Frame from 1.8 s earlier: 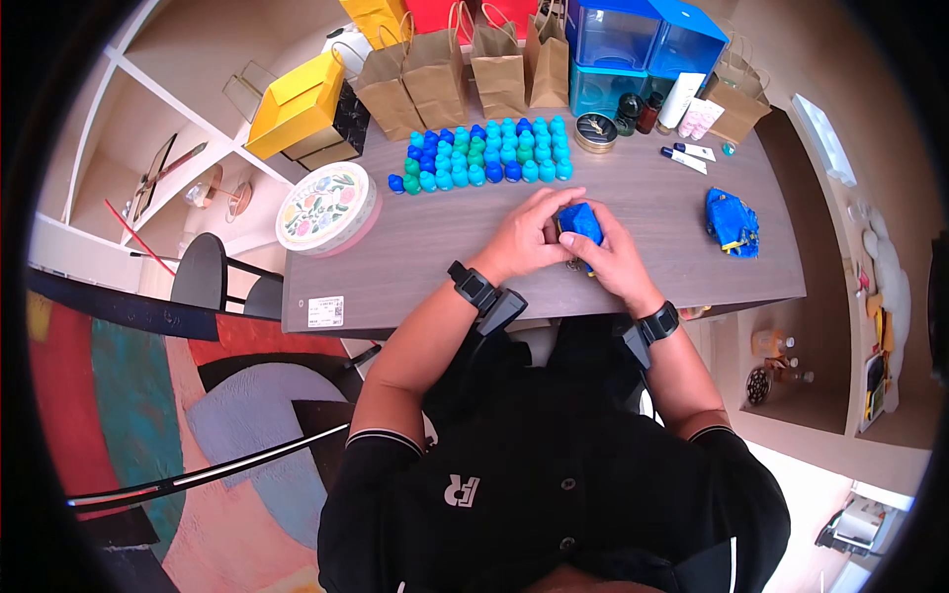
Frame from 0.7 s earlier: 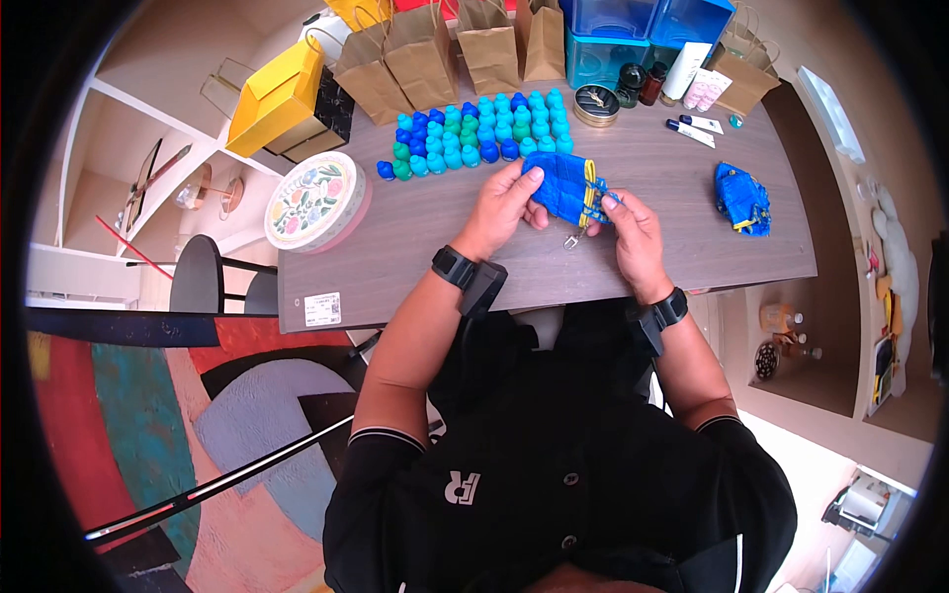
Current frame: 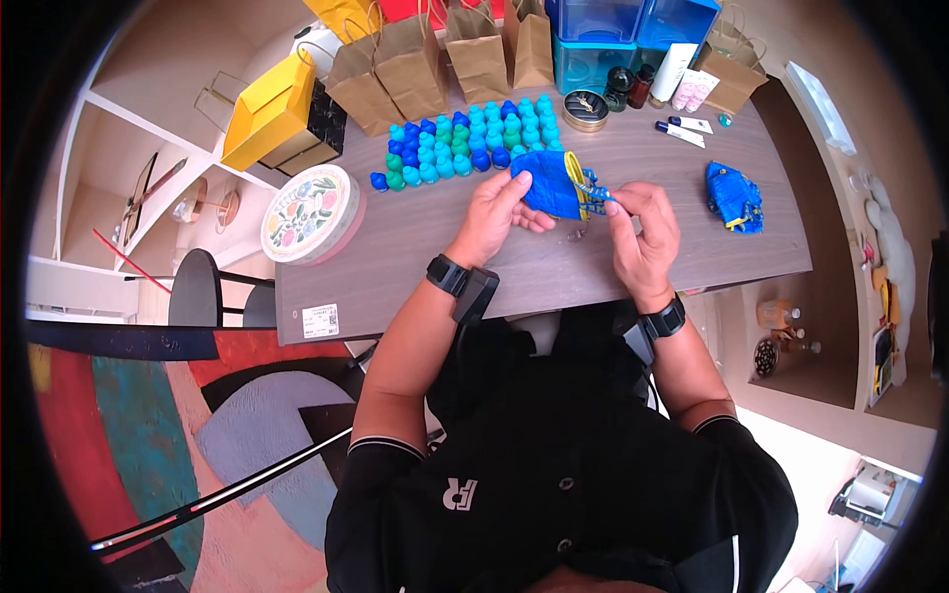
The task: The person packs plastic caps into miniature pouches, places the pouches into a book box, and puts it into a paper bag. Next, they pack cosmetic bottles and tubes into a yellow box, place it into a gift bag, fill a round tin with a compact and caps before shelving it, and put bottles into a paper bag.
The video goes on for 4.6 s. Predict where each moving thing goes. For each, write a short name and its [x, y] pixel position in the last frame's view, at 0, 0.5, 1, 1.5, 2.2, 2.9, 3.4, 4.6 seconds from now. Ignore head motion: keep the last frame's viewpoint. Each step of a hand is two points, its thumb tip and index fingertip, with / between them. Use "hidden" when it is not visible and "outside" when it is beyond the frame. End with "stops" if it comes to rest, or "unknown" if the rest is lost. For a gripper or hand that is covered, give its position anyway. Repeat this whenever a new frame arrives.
miniature blue zipper pouch: [552, 184] [556, 204] [553, 210] [542, 221] [464, 267] [459, 246] [461, 254] [465, 258]
teal plastic cap: [555, 145] [555, 145] [555, 145] [555, 145] [555, 145] [555, 145] [556, 158] [475, 263]
left hand: [525, 172]/[543, 177] [530, 194]/[558, 190] [530, 191]/[552, 190] [513, 185]/[546, 187] [428, 258]/[473, 225] [400, 245]/[441, 225] stops
right hand: [615, 203]/[614, 191] [558, 257]/[564, 224] [560, 270]/[568, 248] [569, 273]/[560, 260] [502, 298]/[504, 293] [565, 162]/[560, 139] [565, 160]/[564, 147] [539, 170]/[538, 151]

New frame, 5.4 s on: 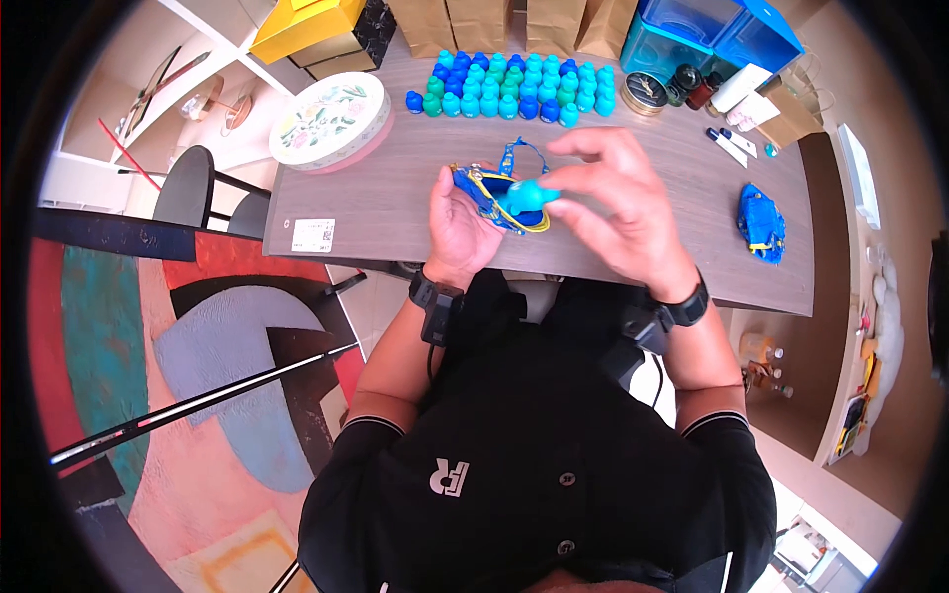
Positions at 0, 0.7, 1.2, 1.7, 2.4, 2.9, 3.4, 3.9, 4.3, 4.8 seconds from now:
miniature blue zipper pouch: [498, 202] [496, 196] [496, 194] [495, 197] [483, 187] [490, 184] [495, 175] [497, 184] [487, 178] [487, 182]
teal plastic cap: [526, 196] [493, 192] [493, 191] hidden hidden hidden hidden hidden hidden hidden
teal plastic cap: [569, 116] [569, 116] [570, 118] [510, 178] hidden hidden hidden hidden hidden hidden
dark blue plastic cap: [550, 111] [550, 111] [550, 111] [550, 111] [550, 111] [547, 110] [539, 148] hidden hidden hidden
left hand: [438, 168]/[489, 165] [435, 165]/[481, 160] [434, 165]/[483, 158] [437, 164]/[483, 157] [437, 162]/[490, 148] [429, 164]/[479, 156] [460, 171]/[488, 148] [488, 184]/[500, 151] [481, 180]/[496, 147] [485, 187]/[493, 152]
right hand: [556, 208]/[552, 184] [562, 145]/[562, 125] [573, 120]/[573, 106] [538, 188]/[534, 164] [497, 181]/[491, 167] [550, 117]/[550, 99] [565, 146]/[565, 121] [518, 177]/[514, 162] [522, 207]/[531, 165] [517, 208]/[523, 180]

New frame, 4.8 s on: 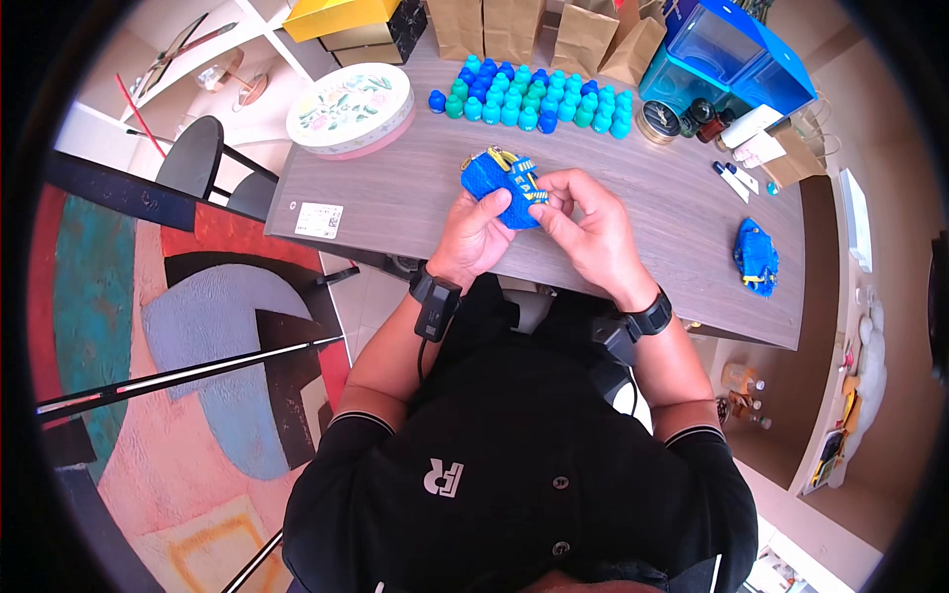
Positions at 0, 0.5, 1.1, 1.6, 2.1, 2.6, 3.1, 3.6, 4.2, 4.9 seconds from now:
miniature blue zipper pouch: [504, 188] [523, 204] [533, 243] [530, 242] [537, 249] [542, 245] [534, 226] [545, 231] [663, 217] [663, 217]
miniature blue zipper pouch: [756, 254] [756, 254] [756, 254] [756, 254] [756, 254] [756, 254] [756, 254] [756, 254] [756, 233] [802, 228]
left hand: [502, 193]/[512, 160] [499, 188]/[505, 170] [513, 209]/[525, 202] [511, 203]/[521, 196] [533, 216]/[540, 210] [537, 221]/[542, 216] [504, 191]/[509, 184] [525, 207]/[530, 192] [534, 206]/[545, 188] [532, 205]/[548, 194]
right hand: [532, 216]/[540, 191] [559, 223]/[554, 199] [551, 208]/[523, 186] [556, 220]/[565, 210] [585, 219]/[598, 212] [589, 236]/[598, 227] [612, 269]/[617, 263] [574, 242]/[603, 240] [745, 221]/[759, 215] [810, 256]/[817, 238]

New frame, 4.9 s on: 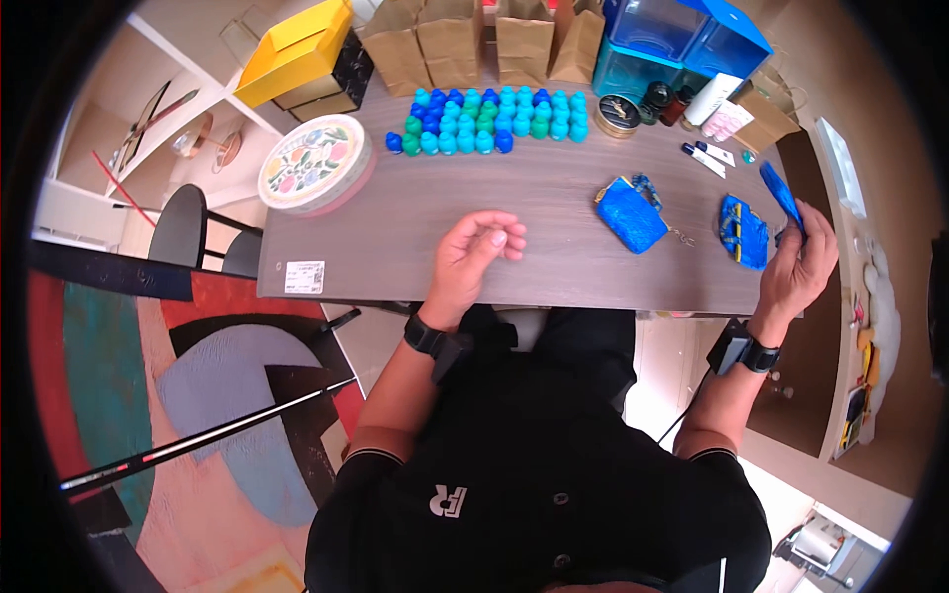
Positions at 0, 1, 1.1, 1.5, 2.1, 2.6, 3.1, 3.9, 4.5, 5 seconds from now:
miniature blue zipper pouch: [781, 196] [501, 241] [495, 243] [507, 248] [483, 229] [463, 224] [461, 239] [440, 227] stops
dark blue plastic cap: [504, 142] [504, 142] [504, 142] [504, 142] [504, 142] [504, 142] [504, 142] [503, 145] [459, 231] [463, 237]
left hand: [496, 232]/[511, 217] [464, 236]/[486, 207] [467, 239]/[490, 210] [475, 252]/[500, 225] [435, 221]/[483, 191] [414, 213]/[461, 192] [400, 220]/[453, 208] [373, 217]/[435, 192] [377, 214]/[441, 191] [377, 217]/[427, 199]
right hand: [794, 224]/[797, 203] [539, 252]/[532, 235] [538, 248]/[532, 235] [546, 243]/[541, 237] [523, 254]/[524, 240] [507, 256]/[506, 228] [476, 293]/[457, 238] [508, 147]/[502, 132] [479, 237]/[460, 217] [467, 239]/[457, 226]

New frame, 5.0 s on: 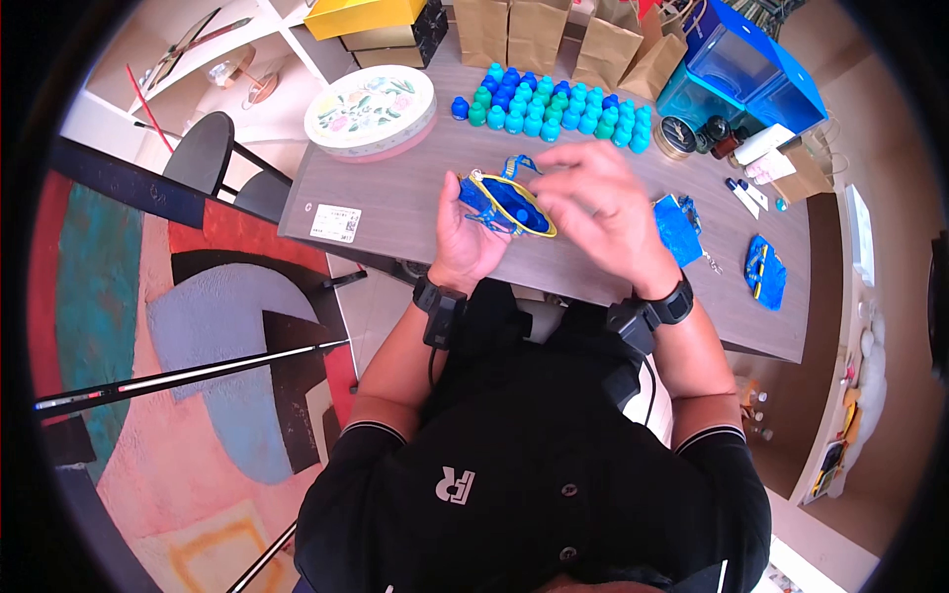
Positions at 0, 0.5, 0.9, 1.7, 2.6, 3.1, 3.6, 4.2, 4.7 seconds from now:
teal plastic cap: [515, 123] [515, 123] [515, 123] [515, 123] [515, 123] [515, 123] [515, 123] [529, 121] [532, 222]
right hand: [543, 215]/[537, 200] [553, 135]/[553, 120] [588, 145]/[593, 125] [539, 177]/[535, 164] [575, 134]/[578, 117] [506, 198]/[501, 183] [533, 130]/[528, 109] [539, 131]/[542, 115] [540, 216]/[533, 199]

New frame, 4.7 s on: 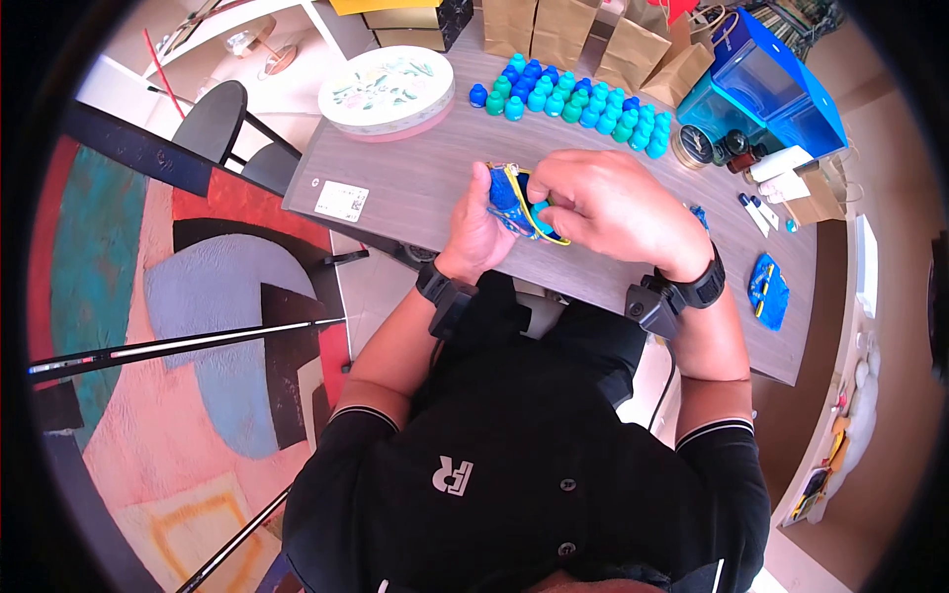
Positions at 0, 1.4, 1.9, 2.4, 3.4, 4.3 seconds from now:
miniature blue zipper pouch: [519, 203] [515, 183] [526, 195] [536, 209] [546, 233] [547, 213]
left hand: [463, 163]/[516, 165] [505, 187]/[521, 148] [519, 194]/[523, 157] [516, 175]/[525, 167] [550, 197]/[550, 193] [521, 172]/[521, 165]
right hand: [552, 213]/[546, 195] [547, 209]/[548, 172] [564, 196]/[562, 183] [566, 212]/[564, 194] [576, 208]/[582, 196] [623, 250]/[617, 237]

